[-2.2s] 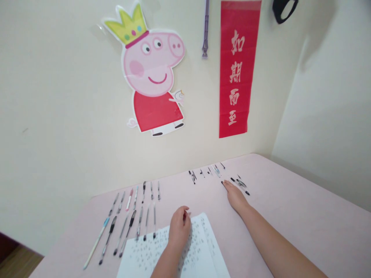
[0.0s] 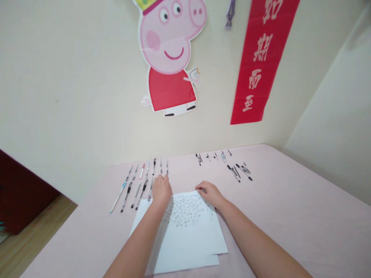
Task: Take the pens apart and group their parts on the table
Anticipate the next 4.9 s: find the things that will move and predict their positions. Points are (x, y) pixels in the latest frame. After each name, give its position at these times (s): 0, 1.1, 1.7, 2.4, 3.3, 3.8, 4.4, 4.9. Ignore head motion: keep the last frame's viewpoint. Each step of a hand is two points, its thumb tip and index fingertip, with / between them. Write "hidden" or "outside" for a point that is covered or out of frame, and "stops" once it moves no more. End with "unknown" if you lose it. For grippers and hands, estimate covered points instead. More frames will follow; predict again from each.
clear gel pen: (161, 190) (185, 196) (187, 204) (186, 204) (183, 204) (184, 206) (186, 208) (185, 200)
left hand: (168, 183)/(169, 181) (187, 185)/(189, 185) (189, 188)/(190, 190) (189, 187)/(189, 191) (189, 187)/(188, 191) (189, 187)/(189, 192) (190, 191)/(190, 192) (185, 187)/(186, 188)
right hand: (199, 191)/(195, 190) (193, 199)/(188, 198) (186, 184)/(188, 190) (187, 184)/(186, 188) (188, 184)/(186, 188) (188, 184)/(187, 188) (194, 178)/(193, 178) (195, 185)/(193, 185)

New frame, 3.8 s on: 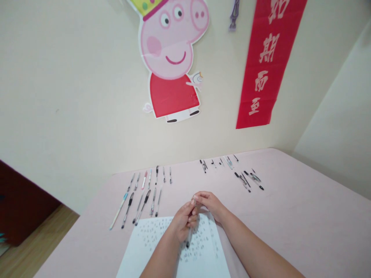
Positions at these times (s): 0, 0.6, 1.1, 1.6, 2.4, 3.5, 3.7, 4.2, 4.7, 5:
clear gel pen: (191, 224) (193, 226) (191, 217) (185, 206) (185, 196) stops
left hand: (196, 200)/(196, 205) (197, 204)/(197, 206) (192, 200)/(192, 201) (179, 194)/(180, 192) (181, 195)/(181, 192) (185, 196)/(184, 195) stops
right hand: (194, 197)/(193, 201) (201, 189)/(199, 189) (201, 196)/(199, 196) (200, 193)/(198, 194) (198, 193)/(199, 203) (198, 192)/(199, 201) (197, 194)/(199, 202) (198, 192)/(199, 202) (197, 194)/(197, 199) (197, 194)/(199, 203)

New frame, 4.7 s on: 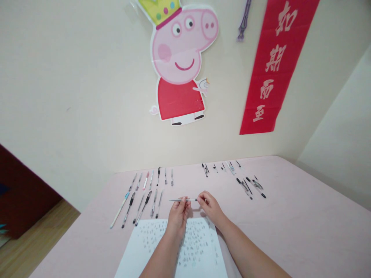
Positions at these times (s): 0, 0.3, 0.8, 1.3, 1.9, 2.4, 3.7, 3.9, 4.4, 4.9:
black ink refill: hidden hidden hidden hidden hidden hidden hidden hidden (196, 196) (210, 186)
right hand: (198, 198)/(199, 203) (198, 198)/(200, 207) (199, 197)/(198, 203) (197, 199)/(197, 202) (198, 200)/(197, 202) (200, 200)/(198, 200) (197, 200)/(198, 206) (197, 199)/(199, 206) (207, 195)/(207, 198) (222, 188)/(221, 190)

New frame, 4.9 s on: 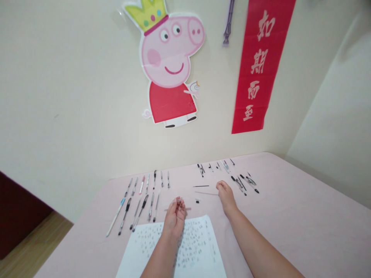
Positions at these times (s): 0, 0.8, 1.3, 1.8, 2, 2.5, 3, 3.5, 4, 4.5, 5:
clear gel pen: (178, 206) (187, 203) (191, 203) (195, 202) (194, 202) (194, 201) (195, 201) (200, 199) (226, 188) (230, 186) (230, 187)
black ink refill: (206, 186) (198, 193) (197, 193) (197, 192) (196, 192) (195, 195) (193, 197) (197, 195) hidden hidden hidden
left hand: (178, 201)/(179, 199) (187, 201)/(187, 200) (191, 203)/(192, 204) (197, 207)/(197, 213) (198, 209)/(198, 215) (199, 211)/(199, 217) (199, 212)/(200, 217) stops
right hand: (217, 186)/(216, 189) (206, 193)/(205, 194) (198, 201)/(197, 203) (205, 205)/(204, 204) (201, 204)/(200, 196) (199, 204)/(194, 196) (197, 204)/(188, 196) (202, 202)/(192, 196) (227, 193)/(220, 182) (230, 190)/(224, 181) (228, 190)/(224, 180)

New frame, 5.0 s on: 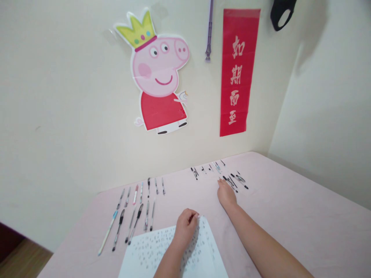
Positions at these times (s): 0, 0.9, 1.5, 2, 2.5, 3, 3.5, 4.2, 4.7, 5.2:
clear pen with gray grip: (163, 185) (163, 185) (163, 185) (163, 183) (166, 184) (176, 190) (189, 201) stops
left hand: (196, 215)/(198, 218) (182, 206)/(183, 205) (180, 204)/(182, 199) (168, 192)/(169, 188) (166, 190)/(167, 188) (172, 199)/(173, 190) (188, 207)/(187, 203) (189, 209)/(190, 212) stops
right hand: (221, 189)/(217, 181) (190, 212)/(187, 215) (192, 214)/(186, 215) (192, 213)/(186, 213) (191, 213)/(186, 213) (192, 208)/(186, 206) (197, 192)/(197, 198) stops

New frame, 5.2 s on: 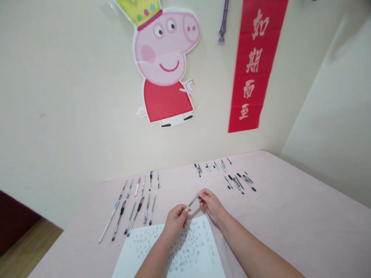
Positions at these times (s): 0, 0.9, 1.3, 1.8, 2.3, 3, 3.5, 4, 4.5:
right hand: (198, 192)/(200, 197) (198, 192)/(195, 191) (198, 193)/(197, 192) (196, 194)/(196, 194) (197, 194)/(195, 192) (197, 194)/(197, 193) (196, 193)/(196, 193) (196, 193)/(195, 193) (194, 195)/(196, 199)

